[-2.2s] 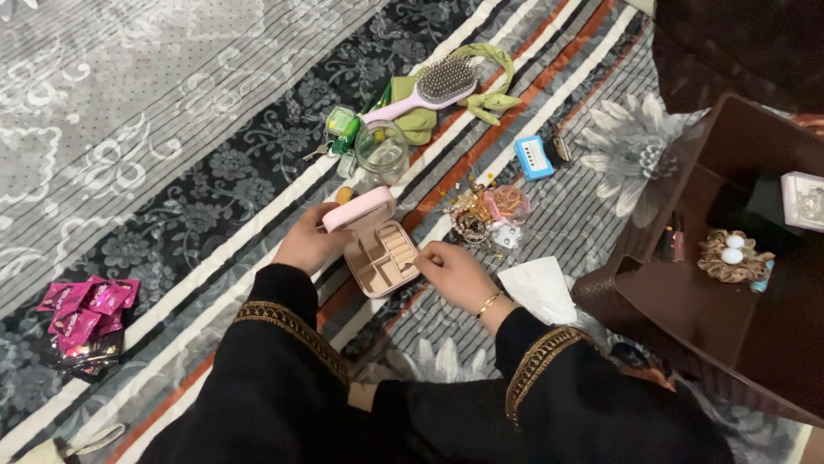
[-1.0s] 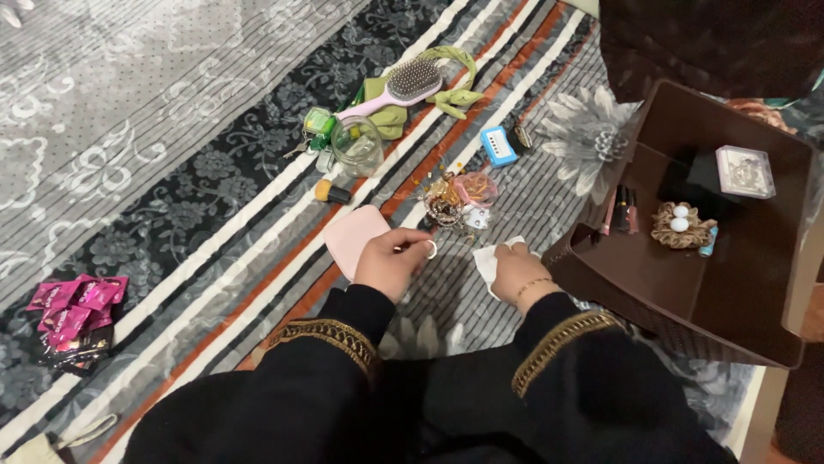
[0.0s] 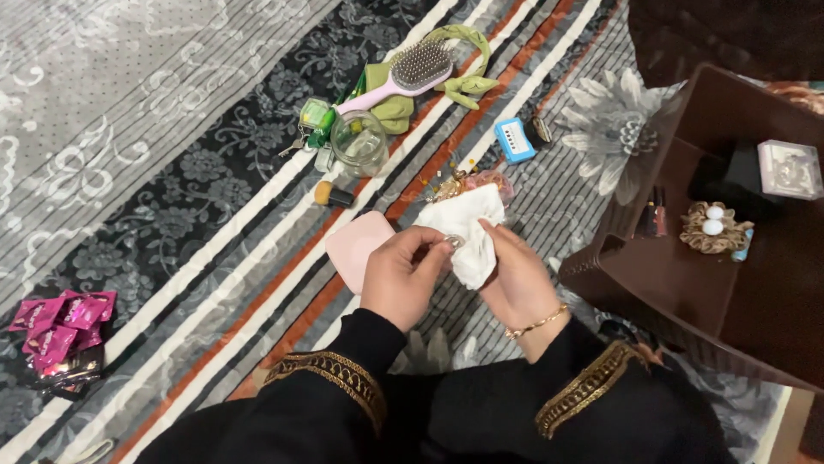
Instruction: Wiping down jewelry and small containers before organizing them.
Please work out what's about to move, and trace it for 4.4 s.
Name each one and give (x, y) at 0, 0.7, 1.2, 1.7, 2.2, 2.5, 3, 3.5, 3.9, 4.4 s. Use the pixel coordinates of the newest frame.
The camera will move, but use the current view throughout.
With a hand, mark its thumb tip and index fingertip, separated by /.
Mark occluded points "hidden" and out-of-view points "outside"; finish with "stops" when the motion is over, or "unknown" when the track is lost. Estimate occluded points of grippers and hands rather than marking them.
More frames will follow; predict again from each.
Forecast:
pink jewelry box: (359, 249) (359, 249) (359, 249) (359, 249) (304, 256) (321, 252) stops
white tissue: (469, 232) (452, 255) (447, 262) (524, 229) (545, 237) (545, 237) (523, 234) (457, 243) (468, 231) (499, 237)
silver ring: (453, 241) (430, 235) (431, 241) (407, 249) (389, 255) (379, 258) stops
gold ring: hidden hidden hidden hidden (485, 238) (453, 245) (441, 245) (444, 252) (455, 244) hidden
left hand: (444, 247)/(447, 247) (425, 237)/(430, 237) (431, 240)/(438, 249) (414, 269)/(410, 262) (384, 254)/(383, 250) (461, 254)/(455, 247) (444, 253)/(440, 249) (449, 253)/(449, 249) (448, 250)/(449, 245) (371, 250)/(371, 251)
right hand: (474, 224)/(468, 231) (456, 243)/(462, 241) (444, 263)/(451, 250) (524, 248)/(517, 227) (487, 247)/(489, 241) (461, 246)/(462, 238) (527, 253)/(535, 238) (454, 242)/(450, 232) (469, 230)/(467, 230) (504, 250)/(504, 246)

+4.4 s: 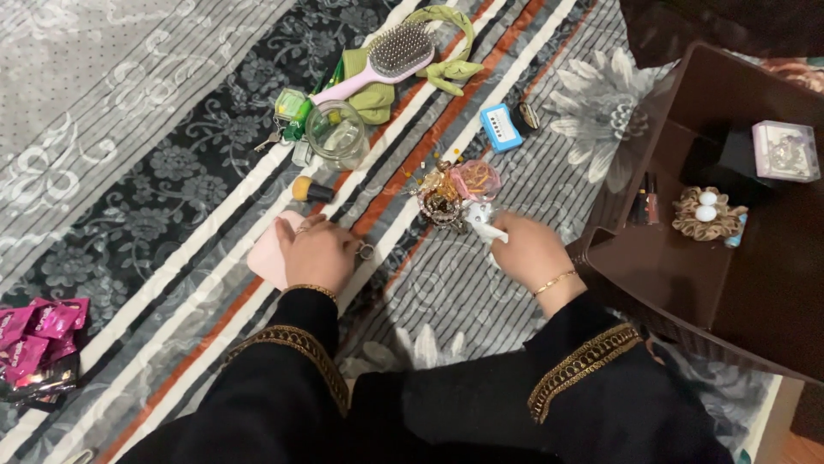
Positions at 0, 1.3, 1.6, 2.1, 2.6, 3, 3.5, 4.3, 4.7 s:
pink jewelry box: (274, 251) (264, 266) (258, 272) (251, 292) (178, 296) (160, 297) (135, 310) (158, 307) (162, 307)
white tissue: (487, 228) (514, 245) stops
silver ring: (367, 251) (367, 251) (367, 251) (367, 251) (360, 251) (343, 251) (316, 269) (325, 282) (324, 287)
left hand: (355, 244)/(355, 245) (364, 262)/(360, 236) (328, 278)/(281, 222) (297, 284)/(253, 219) (249, 248)/(243, 225) (253, 254)/(228, 244) stops
right hand: (491, 242)/(492, 237) (455, 241)/(448, 234) (435, 254)/(426, 244) (344, 270)/(347, 243) (353, 262)/(350, 249) (351, 257)/(345, 251) (322, 272)/(315, 262) (332, 277)/(324, 279) (333, 283)/(323, 286)

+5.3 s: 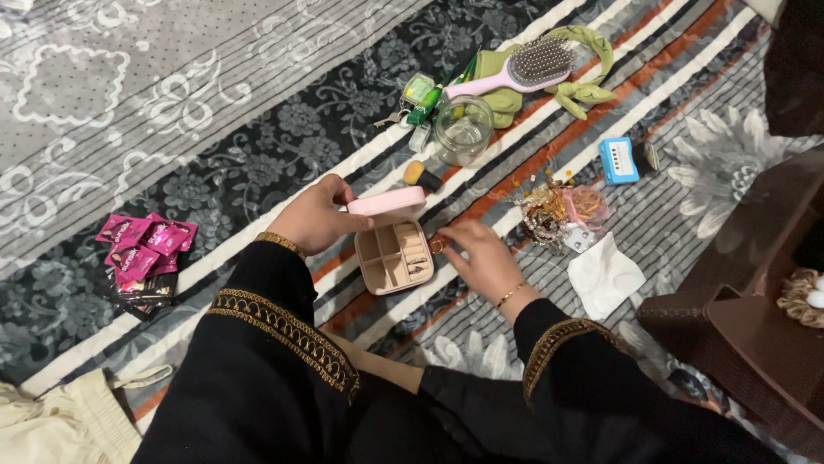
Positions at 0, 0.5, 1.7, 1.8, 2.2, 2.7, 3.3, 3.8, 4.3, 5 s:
pink jewelry box: (391, 242) (391, 244) (394, 244) (395, 244) (396, 245) (396, 245) (397, 244) (396, 244) (363, 204) (371, 206)
gold ring: (438, 244) (420, 262) (422, 253) (419, 256) (420, 257) (422, 258) (423, 261) (416, 261) hidden hidden
left hand: (375, 224)/(350, 208) (376, 224)/(350, 209) (387, 225)/(363, 209) (388, 223)/(365, 206) (388, 224)/(366, 205) (389, 224)/(367, 207) (389, 223)/(365, 207) (373, 214)/(366, 196) (327, 190)/(318, 169) (399, 229)/(392, 201)
right hand: (449, 251)/(442, 232) (430, 263)/(420, 263) (426, 252)/(426, 249) (423, 255)/(423, 251) (418, 259)/(416, 253) (422, 260)/(412, 253) (436, 258)/(423, 254) (452, 264)/(443, 255) (468, 291)/(463, 273) (545, 227)/(547, 220)

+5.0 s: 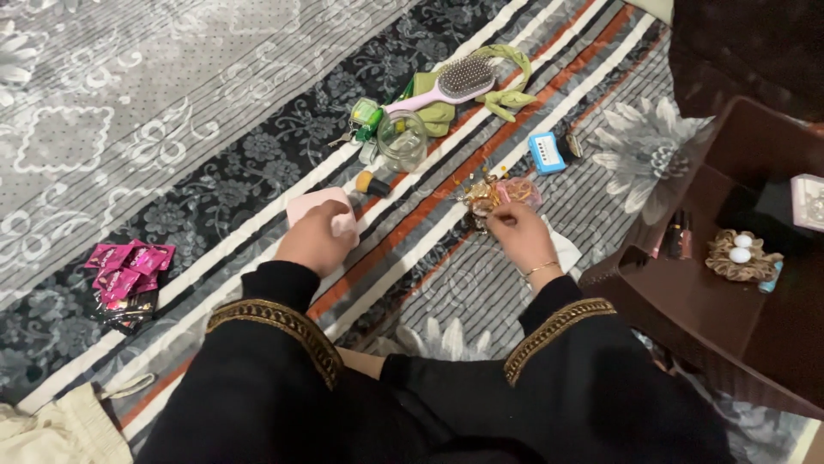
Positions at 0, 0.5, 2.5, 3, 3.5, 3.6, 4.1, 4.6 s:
pink jewelry box: (321, 215) (335, 221) (335, 221) (335, 221) (335, 221) (335, 221) (275, 224) (283, 223)
pale beaded bracelet: hidden (494, 217) (476, 223) (479, 221) (477, 223) (474, 225) (469, 223) (457, 223)
small black makeup brush: (372, 184) (372, 184) (372, 184) (372, 184) (372, 184) (372, 184) (338, 173) (333, 164)
left hand: (352, 235)/(346, 212) (431, 258)/(430, 246) (235, 254)/(249, 245) unknown
right hand: (488, 223)/(490, 216) (511, 212)/(499, 209) (500, 200)/(465, 190) (509, 197)/(473, 189) (482, 208)/(470, 199) (479, 215)/(465, 202) (470, 230)/(462, 198) (464, 237)/(446, 204)

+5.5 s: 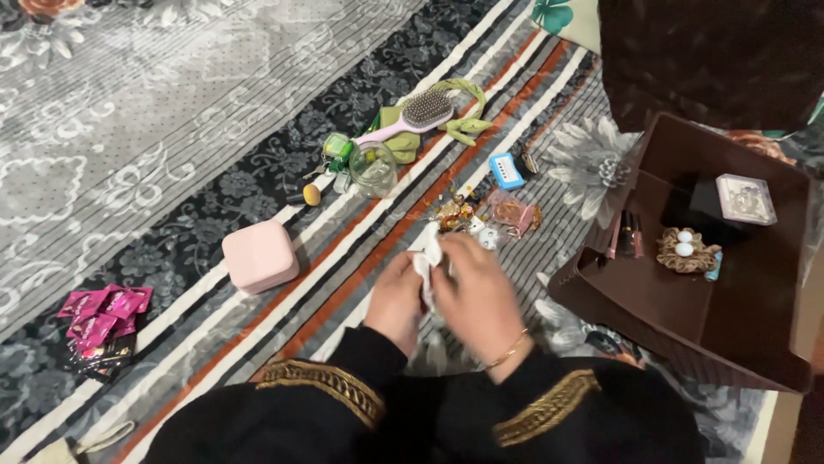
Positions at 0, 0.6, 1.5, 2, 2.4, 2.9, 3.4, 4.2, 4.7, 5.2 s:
white tissue: (427, 260) (433, 256) (431, 250) (435, 256) (450, 258) (447, 244) (465, 205) (416, 229) (450, 230) (472, 241)
pale beaded bracelet: (417, 255) (423, 241) (413, 241) (404, 229) (387, 226) (366, 222) (344, 218) stops
clear glass jar: (373, 169) (373, 169) (373, 169) (373, 169) (373, 169) (369, 183) (437, 228) (398, 224) (428, 245) (443, 252)
left hand: (427, 263)/(434, 267) (420, 246)/(429, 254) (426, 252)/(424, 234) (396, 222)/(400, 211) (371, 204)/(363, 196) (376, 207)/(365, 196) (426, 224)/(430, 230) (408, 245)/(391, 267) (447, 265)/(420, 261) (447, 266)/(426, 264)
right hand: (436, 270)/(434, 244) (434, 258)/(426, 241) (433, 251)/(417, 253) (435, 242)/(427, 257) (468, 242)/(462, 248) (460, 237)/(443, 238) (479, 218)/(470, 212) (418, 258)/(413, 218) (453, 240)/(439, 222) (456, 219)/(434, 221)

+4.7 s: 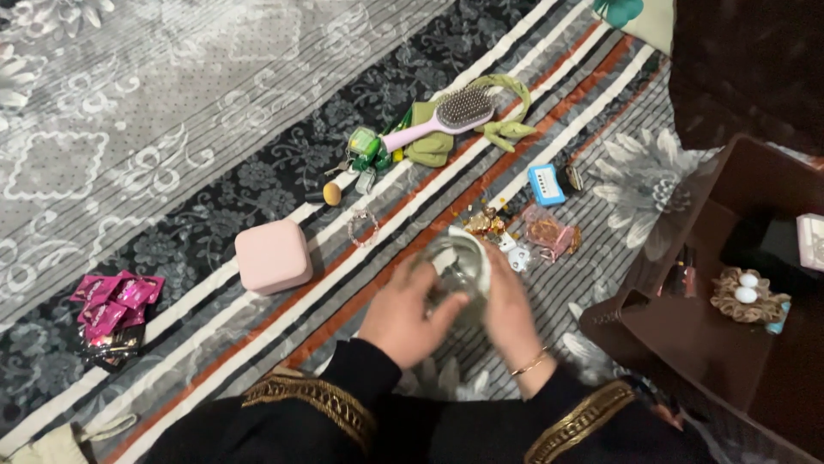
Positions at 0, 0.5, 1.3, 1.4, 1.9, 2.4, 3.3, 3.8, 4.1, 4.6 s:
white tissue: (479, 258) (503, 272) (499, 250) (504, 241) (474, 259) (473, 301) (484, 288) (482, 274) (452, 286) (434, 323)
clear glass jar: (453, 273) (470, 287) (480, 285) (471, 282) (437, 261) (458, 319) (437, 284) (435, 276) (442, 280) (449, 304)
left hand: (472, 300)/(443, 288) (473, 309)/(450, 300) (460, 274)/(454, 300) (445, 268)/(452, 295) (395, 247)/(427, 270) (451, 269)/(446, 264) (421, 246)/(436, 246) (413, 243)/(425, 243) (420, 244)/(429, 239) (438, 262)/(454, 257)
right hand: (482, 272)/(468, 249) (488, 248)/(463, 246) (510, 258)/(495, 258) (515, 270)/(496, 257) (488, 280)/(479, 231) (472, 268)/(461, 279) (497, 267)/(484, 266) (484, 298)/(483, 257) (485, 283)/(464, 273) (427, 360)/(420, 322)

